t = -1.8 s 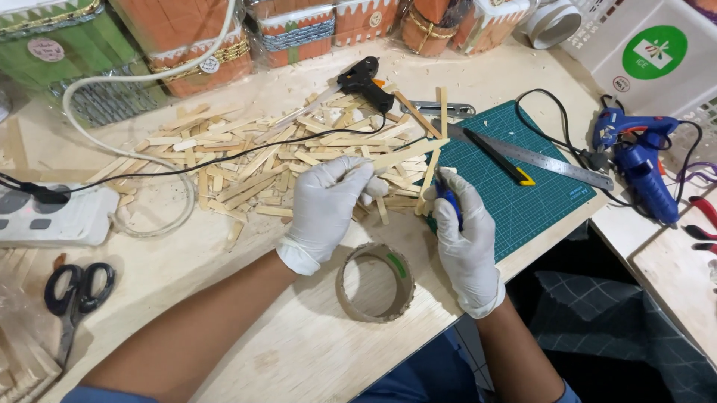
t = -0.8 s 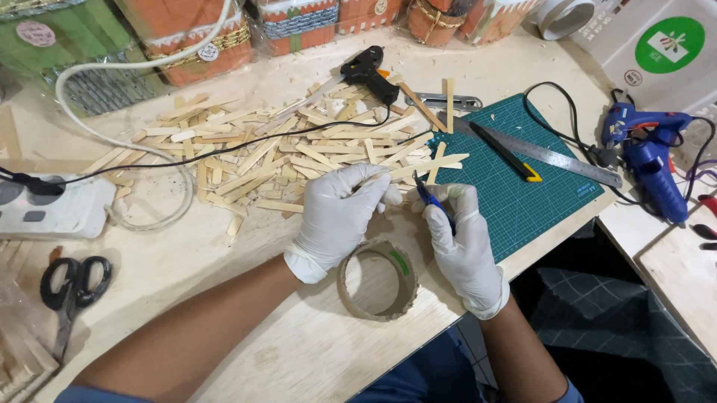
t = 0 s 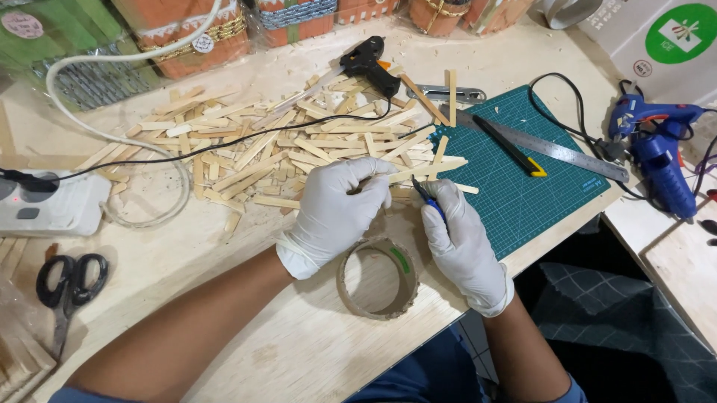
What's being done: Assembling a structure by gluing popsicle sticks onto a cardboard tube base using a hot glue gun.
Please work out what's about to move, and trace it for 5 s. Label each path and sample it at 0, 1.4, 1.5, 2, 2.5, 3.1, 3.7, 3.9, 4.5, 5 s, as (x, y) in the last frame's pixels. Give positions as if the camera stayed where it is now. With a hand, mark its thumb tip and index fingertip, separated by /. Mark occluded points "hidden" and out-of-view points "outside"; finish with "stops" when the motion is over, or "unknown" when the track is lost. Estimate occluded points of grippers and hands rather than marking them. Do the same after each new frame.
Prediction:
pointed popsicle stick: (426, 170) (427, 163) (428, 165) (428, 167) (428, 168) (432, 178) (436, 181) (438, 183) (424, 169) (383, 111)
left hand: (385, 176)/(398, 177) (386, 176)/(393, 172) (387, 177)/(393, 172) (388, 179)/(394, 173) (389, 180)/(394, 172) (390, 187)/(398, 181) (394, 192)/(402, 189) (397, 191)/(404, 187) (378, 169)/(385, 166) (338, 135)/(353, 136)
right hand: (428, 208)/(420, 197) (432, 203)/(415, 191) (432, 203)/(416, 191) (431, 203)/(415, 196) (430, 203)/(414, 197) (423, 208)/(416, 204) (424, 205)/(427, 220) (425, 205)/(430, 221) (418, 206)/(420, 175) (426, 207)/(429, 174)

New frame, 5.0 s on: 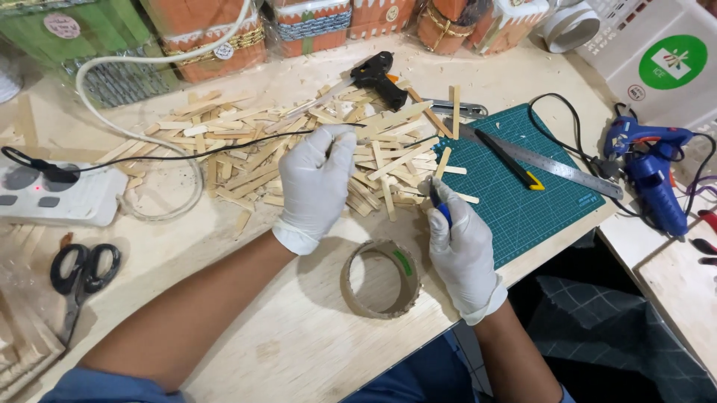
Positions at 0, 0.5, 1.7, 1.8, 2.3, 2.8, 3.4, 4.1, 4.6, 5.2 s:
blue-handled cutting pliers: (440, 203) (442, 156) (407, 172) (408, 171) (407, 174) (406, 174) (410, 177) (410, 179) (409, 180) (419, 170)
pointed popsicle stick: (394, 119) (394, 163) (397, 134) (398, 133) (403, 136) (404, 137) (406, 138) (407, 141) (407, 144) (385, 127)
left hand: (351, 139)/(365, 141) (379, 157)/(383, 151) (374, 147)/(374, 163) (375, 151)/(376, 164) (375, 153)/(380, 162) (379, 149)/(383, 160) (378, 148)/(387, 156) (381, 151)/(389, 153) (380, 157)/(389, 164) (361, 140)/(371, 149)
right hand: (431, 210)/(435, 179) (412, 168)/(421, 153) (394, 179)/(403, 189) (393, 181)/(401, 190) (406, 181)/(415, 187) (406, 184)/(413, 186) (404, 182)/(416, 186) (403, 185)/(407, 186) (399, 181)/(405, 187) (408, 178)/(422, 160)

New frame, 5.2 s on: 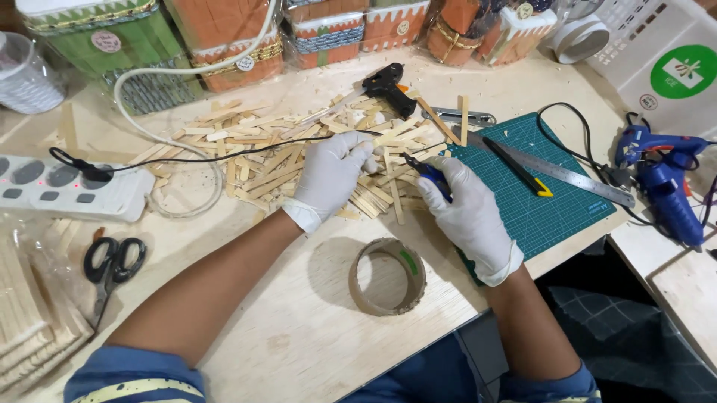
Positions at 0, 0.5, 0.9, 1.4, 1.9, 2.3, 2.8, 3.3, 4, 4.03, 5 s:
blue-handled cutting pliers: (427, 172) (474, 185) (489, 186) stops
pointed popsicle stick: (394, 132) (384, 161) (387, 167) (388, 177) (371, 178) (374, 182) (377, 167) (371, 164) hidden hidden hidden
pointed popsicle stick: hidden hidden hidden hidden (412, 169) (401, 170) (427, 173) (407, 168) (408, 213) stops
left hand: (372, 144)/(381, 153) (373, 165)/(373, 160) (379, 175)/(378, 165) (380, 178)/(374, 179) (370, 171)/(381, 169) (368, 187)/(380, 173) (363, 169)/(367, 166) (360, 168)/(364, 170) (340, 157)/(345, 154) (338, 156)/(344, 153) (341, 154)/(340, 150)
right hand: (416, 180)/(430, 164) (457, 182)/(479, 166) (395, 148)/(394, 146) (407, 151)/(414, 158) (405, 158)/(397, 161) (375, 183)/(384, 178) (405, 186)/(410, 188) (385, 178)/(395, 159) (473, 75)/(462, 83) (479, 74)/(467, 83) (389, 98)/(409, 86)

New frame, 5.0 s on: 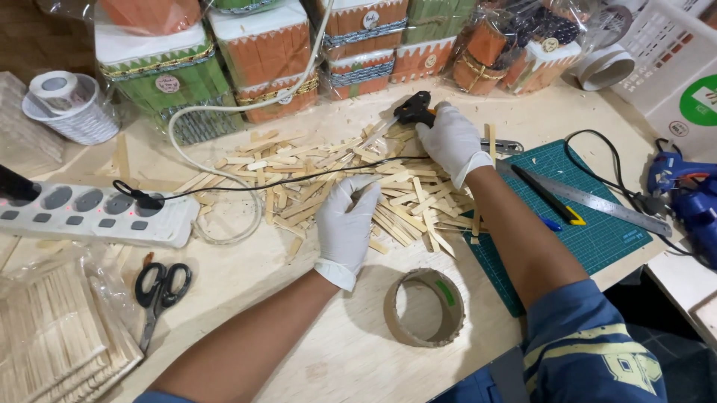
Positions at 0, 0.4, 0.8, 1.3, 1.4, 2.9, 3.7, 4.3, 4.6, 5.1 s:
black hot glue gun: (416, 110) (482, 90) (449, 123) (413, 155) (413, 157) (412, 159) (405, 163) (440, 115) (433, 121) (433, 121)
pointed popsicle stick: hidden hidden (353, 156) (356, 163) (355, 164) (356, 168) (356, 161) (420, 211) (419, 202) (449, 242)
left hand: (378, 187)/(378, 183) (382, 191)/(387, 194) (341, 169)/(344, 167) (347, 171)/(352, 172) (348, 171)/(352, 173) (351, 175)/(357, 175) (341, 170)/(347, 173) (403, 213)/(402, 209) (399, 204)/(404, 200) (430, 223)/(433, 224)
right hand: (418, 129)/(437, 116) (472, 121)/(456, 120) (443, 139)/(440, 168) (409, 171)/(419, 187) (408, 173)/(420, 189) (409, 174)/(421, 188) (400, 174)/(417, 186) (437, 137)/(454, 113) (437, 154)/(431, 149) (466, 238)/(457, 233)

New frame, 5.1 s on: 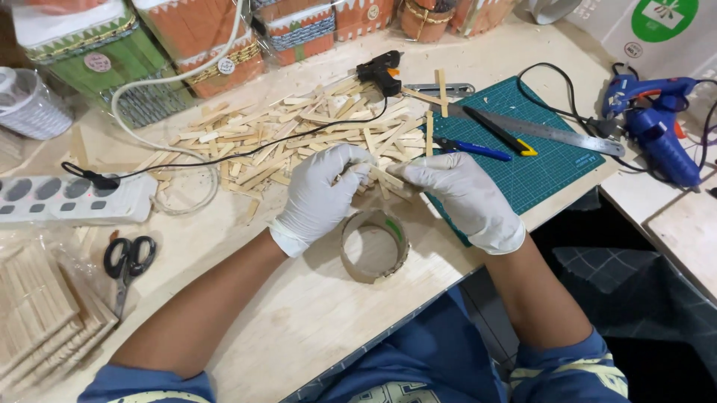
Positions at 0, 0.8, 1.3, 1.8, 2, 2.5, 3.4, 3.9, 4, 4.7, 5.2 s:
cardboard tube ring with sticks: (374, 244) (374, 239) (391, 220) (387, 221) stops
pointed popsicle stick: (385, 178) (463, 186) (424, 227) (398, 228) (396, 227) (389, 230) stops
left hand: (366, 162)/(368, 162) (413, 283)/(387, 265) (403, 253)/(371, 250) (398, 248)/(383, 246) (395, 246)/(384, 245) (388, 235)/(376, 249) (390, 237)/(380, 249) (390, 238)/(382, 248) stops
right hand: (400, 171)/(392, 168) (469, 207)/(467, 210) (433, 241)/(443, 231) (420, 234)/(423, 226) (419, 233)/(419, 226) (412, 238)/(413, 227) (405, 241)/(412, 230) (401, 241)/(410, 231) (401, 240)/(410, 234) (400, 234)/(414, 234) (399, 237)/(417, 243)

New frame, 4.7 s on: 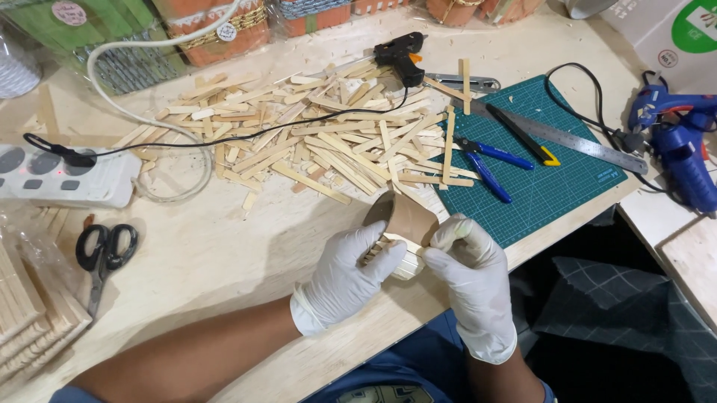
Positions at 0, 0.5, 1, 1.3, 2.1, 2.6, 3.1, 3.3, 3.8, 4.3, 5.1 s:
black hot glue gun: (401, 55) (401, 55) (401, 55) (401, 55) (401, 55) (401, 55) (401, 55) (401, 55) (401, 55) (401, 55) (408, 29)
cardboard tube ring with sticks: (399, 233) (400, 234) (392, 241) (388, 250) (380, 220) (349, 141) (347, 109) stops
pointed popsicle stick: (404, 243) (406, 247) (415, 273) hidden hidden hidden hidden hidden hidden hidden hidden
pointed popsicle stick: (410, 194) (410, 194) (410, 194) (410, 194) (422, 184) (423, 12) (427, 42) (412, 44) (381, 21) (375, 20) (364, 19)
left hand: (406, 246)/(403, 252) (407, 247)/(401, 257) (421, 268)/(389, 271) (417, 281)/(388, 294) (420, 274)/(388, 254) (390, 167)/(362, 169) (393, 23)/(350, 57) (394, 7)/(383, 6) (369, 1)/outside (353, 12)/(344, 7) (353, 16)/(347, 12)
right hand: (420, 250)/(436, 250) (420, 254)/(439, 261) (473, 193)/(473, 189) (507, 149)/(503, 149) (432, 193)/(444, 188) (442, 36)/(446, 38) (432, 50)/(442, 38) (417, 56)/(430, 46) (386, 35)/(401, 22) (409, 44)/(431, 38) (404, 56)/(439, 25)

